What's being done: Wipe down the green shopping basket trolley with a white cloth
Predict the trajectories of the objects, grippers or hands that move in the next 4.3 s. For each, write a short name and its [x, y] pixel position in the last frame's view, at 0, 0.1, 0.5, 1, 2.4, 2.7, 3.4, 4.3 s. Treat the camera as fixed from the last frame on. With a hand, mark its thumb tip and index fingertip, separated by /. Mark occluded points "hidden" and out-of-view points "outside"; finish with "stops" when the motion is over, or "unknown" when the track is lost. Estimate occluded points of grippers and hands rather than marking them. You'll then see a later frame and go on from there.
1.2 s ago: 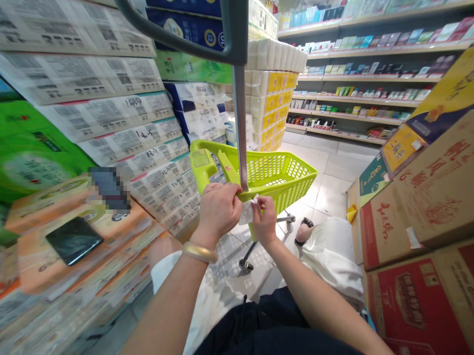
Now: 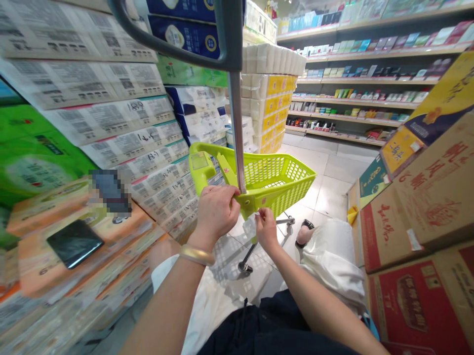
white cloth: [251, 224] [253, 214] [247, 196] [261, 189] [245, 191] [242, 192] [233, 196] [250, 196]
left hand: [233, 200]/[239, 198] [234, 200]/[239, 198] [236, 201]/[241, 199] [236, 201]/[240, 199] [220, 195]/[222, 198] [214, 194]/[217, 197] [208, 193]/[211, 198] [211, 195]/[215, 199]
right hand: [258, 214]/[258, 216] [262, 203]/[262, 205] [250, 192]/[245, 183] [263, 189]/[257, 191] [246, 192]/[241, 192] [246, 193]/[240, 192] [235, 198]/[229, 193] [248, 198]/[247, 193]

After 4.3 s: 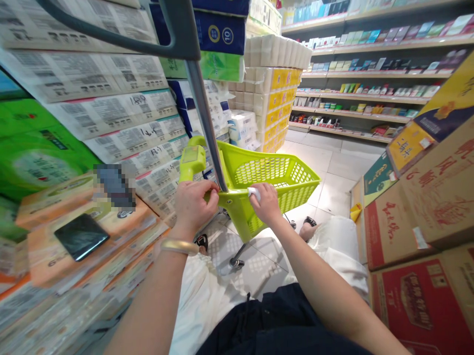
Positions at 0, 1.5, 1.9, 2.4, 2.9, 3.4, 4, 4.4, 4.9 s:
white cloth: [253, 192] [256, 192] [241, 193] [246, 193] [239, 190] [238, 189] [228, 190] [252, 189] [248, 192]
right hand: [252, 194]/[250, 189] [257, 196]/[253, 191] [244, 198]/[237, 193] [246, 196]/[240, 191] [239, 192]/[231, 187] [238, 190]/[234, 191] [224, 191]/[220, 191] [249, 188]/[246, 192] [247, 190]/[242, 192]

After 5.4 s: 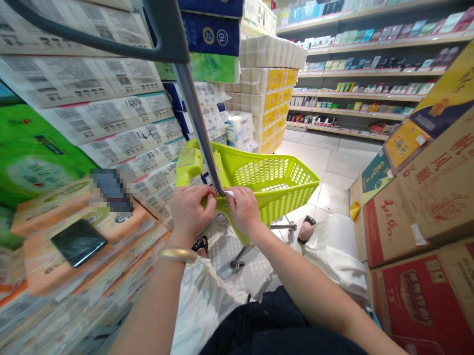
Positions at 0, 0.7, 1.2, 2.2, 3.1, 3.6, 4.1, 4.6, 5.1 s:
white cloth: [230, 193] [229, 194] [250, 192] [239, 197] [243, 202] [263, 199] [260, 200] [241, 199] [283, 198]
left hand: [212, 194]/[215, 199] [211, 194]/[214, 199] [211, 194]/[213, 198] [194, 196]/[187, 183] [234, 207]/[234, 197] stops
right hand: [225, 194]/[222, 194] [226, 193]/[222, 195] [248, 191]/[245, 194] [236, 195]/[236, 200] [241, 201]/[238, 201] [263, 197]/[260, 200] [259, 200]/[256, 201] [240, 198]/[237, 201] [283, 196]/[279, 199]

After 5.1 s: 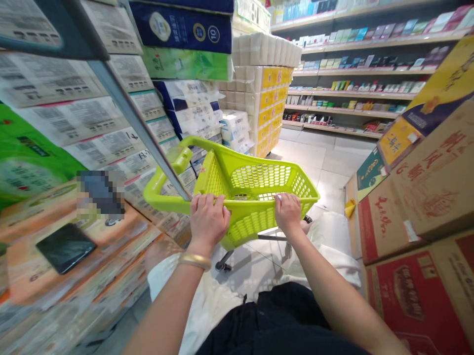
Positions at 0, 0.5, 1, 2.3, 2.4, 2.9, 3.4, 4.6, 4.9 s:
white cloth: [278, 197] [241, 201] [263, 198] [252, 199] [267, 199] [231, 199] [268, 198] [244, 198] [273, 202]
left hand: [225, 206]/[224, 199] [222, 206]/[223, 197] [221, 203]/[222, 196] [219, 204]/[221, 196] [220, 204]/[222, 196] [219, 204]/[221, 198] [223, 202]/[223, 195] [221, 199]/[221, 194] [213, 194]/[214, 192]
right hand: [278, 195]/[274, 198] [239, 200]/[237, 201] [261, 197]/[259, 198] [252, 199]/[249, 199] [266, 198]/[263, 199] [231, 198]/[229, 200] [268, 196]/[265, 198] [244, 199]/[241, 198] [271, 202]/[268, 200]

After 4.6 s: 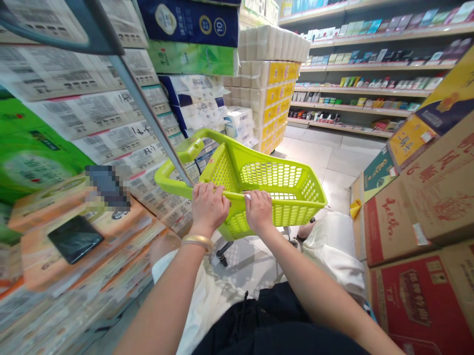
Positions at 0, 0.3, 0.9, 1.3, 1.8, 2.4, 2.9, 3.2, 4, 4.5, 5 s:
green shopping basket trolley: [249, 186] [242, 186] [240, 185] [237, 185] stops
white cloth: [247, 196] [276, 200] [267, 201] [268, 204] [259, 204] [286, 209] [255, 204] [292, 208] [275, 207] [269, 205] [272, 208]
left hand: [224, 196]/[224, 191] [216, 191]/[217, 189] [244, 214]/[244, 194] [235, 213]/[239, 193] [242, 201]/[241, 196] stops
right hand: [247, 197]/[244, 196] [275, 201]/[272, 199] [265, 200]/[262, 199] [267, 205]/[264, 201] [259, 204]/[257, 201] [286, 209]/[282, 206] [254, 205]/[252, 201] [290, 209]/[285, 206] [275, 207]/[271, 205] [268, 206]/[265, 205] [272, 209]/[268, 205]

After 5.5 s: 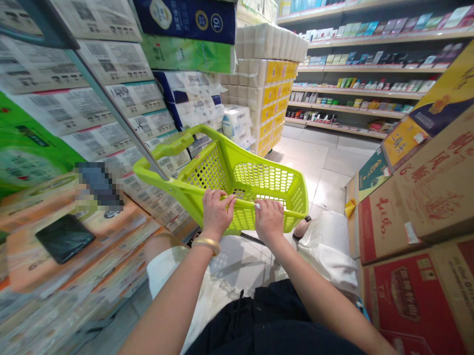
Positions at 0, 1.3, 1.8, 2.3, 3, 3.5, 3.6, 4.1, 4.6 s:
green shopping basket trolley: [233, 183] [232, 184] [235, 185] [241, 183] [247, 182] [248, 183] [247, 182] [250, 187] [252, 188]
white cloth: [257, 205] [273, 209] [290, 218] [279, 220] [263, 229] [265, 233] [272, 230] [273, 236] [277, 228]
left hand: [235, 200]/[236, 197] [235, 200]/[236, 198] [235, 202]/[237, 200] [231, 193]/[233, 186] [247, 207]/[243, 196] [255, 212]/[248, 195] [252, 213]/[246, 195] [242, 217]/[243, 197] [231, 206]/[233, 194]
right hand: [257, 206]/[255, 203] [273, 209]/[269, 207] [289, 219]/[285, 217] [278, 221]/[275, 214] [265, 232]/[258, 222] [268, 236]/[259, 228] [273, 232]/[265, 227] [275, 238]/[268, 234] [279, 225]/[274, 222]

